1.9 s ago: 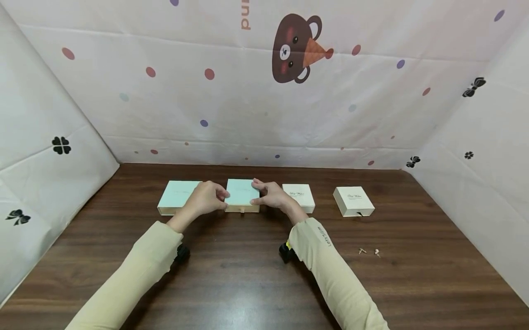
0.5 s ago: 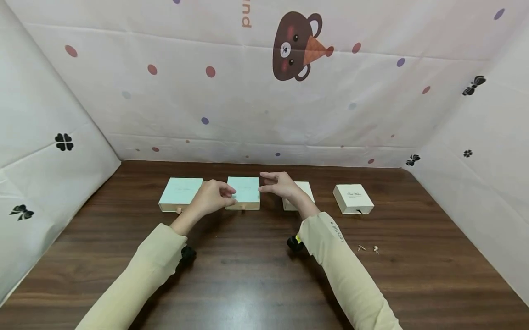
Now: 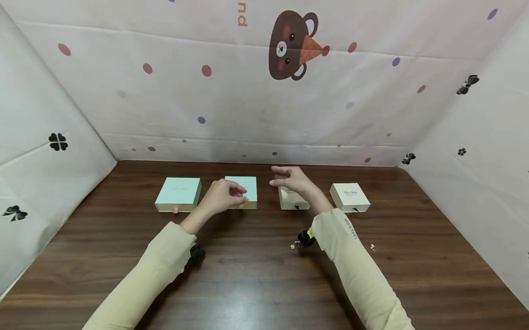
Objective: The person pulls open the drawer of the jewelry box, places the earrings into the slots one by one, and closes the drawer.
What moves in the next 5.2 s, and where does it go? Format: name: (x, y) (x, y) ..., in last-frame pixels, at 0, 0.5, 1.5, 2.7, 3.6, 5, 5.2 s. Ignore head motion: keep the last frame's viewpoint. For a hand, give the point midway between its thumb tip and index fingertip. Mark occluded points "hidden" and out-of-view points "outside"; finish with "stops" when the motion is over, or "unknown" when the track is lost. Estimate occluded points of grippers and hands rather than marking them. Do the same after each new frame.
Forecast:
left hand: (248, 198) (263, 197) (284, 192) (290, 191) unknown
right hand: (272, 175) (287, 176) (308, 192) (300, 214) (300, 218) (303, 228) (303, 229)

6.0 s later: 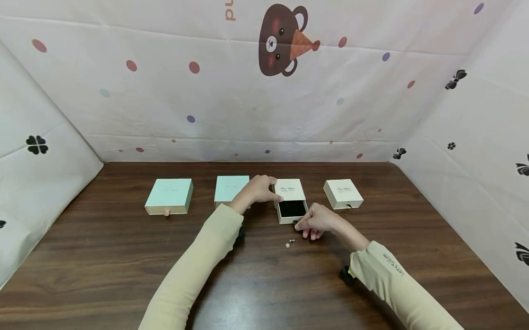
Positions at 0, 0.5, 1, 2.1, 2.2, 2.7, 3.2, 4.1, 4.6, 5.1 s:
small flower stud earring: (293, 240) (293, 240) (293, 240) (291, 241) (291, 241) (295, 237) (294, 228) (295, 221) (297, 216) (294, 215)
right hand: (299, 232) (300, 235) (298, 235) (294, 244) (294, 244) (299, 240) (297, 232) (296, 224) (297, 218) (294, 216)

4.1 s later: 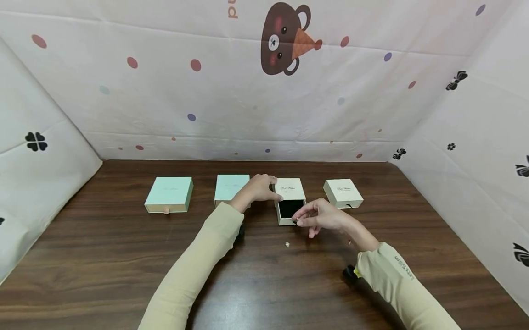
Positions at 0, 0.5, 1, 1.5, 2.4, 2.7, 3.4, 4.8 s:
small flower stud earring: (295, 221) (297, 216) (294, 214) (292, 209) (291, 208) (292, 208) (293, 205) (288, 210)
right hand: (297, 223) (297, 217) (295, 216) (294, 211) (291, 210) (293, 208) (294, 206) (289, 211)

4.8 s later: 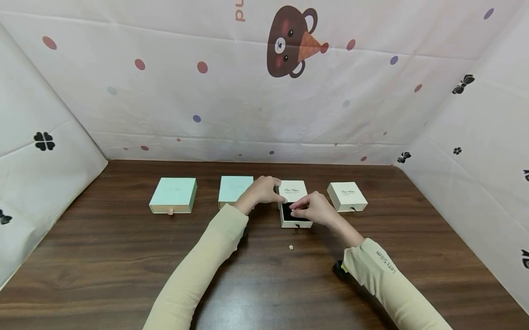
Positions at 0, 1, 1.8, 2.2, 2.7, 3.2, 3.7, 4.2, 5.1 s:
right hand: (293, 213) (291, 218) (293, 215) (294, 219) (293, 230) (293, 241) (293, 250) (293, 253) (296, 244)

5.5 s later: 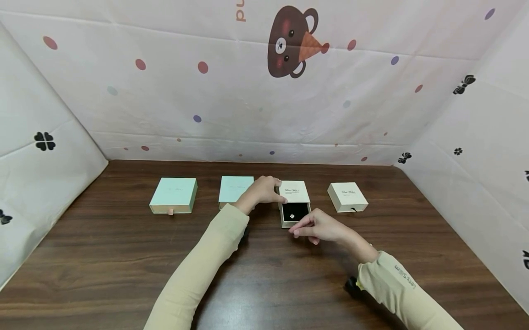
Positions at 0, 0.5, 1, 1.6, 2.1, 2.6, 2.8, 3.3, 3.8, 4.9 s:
small flower stud earring: (293, 234) (298, 227) (300, 220) (303, 214) stops
right hand: (294, 236) (297, 228) (300, 221) (303, 210) (302, 212) (302, 215) stops

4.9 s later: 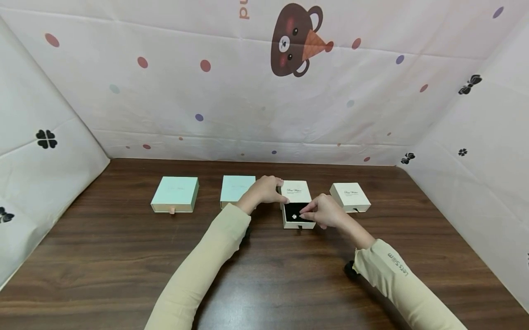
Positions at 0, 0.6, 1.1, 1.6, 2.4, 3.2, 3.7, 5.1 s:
right hand: (303, 218) (304, 216) (311, 214) (313, 216) (312, 213) (311, 207) (310, 205) (309, 201)

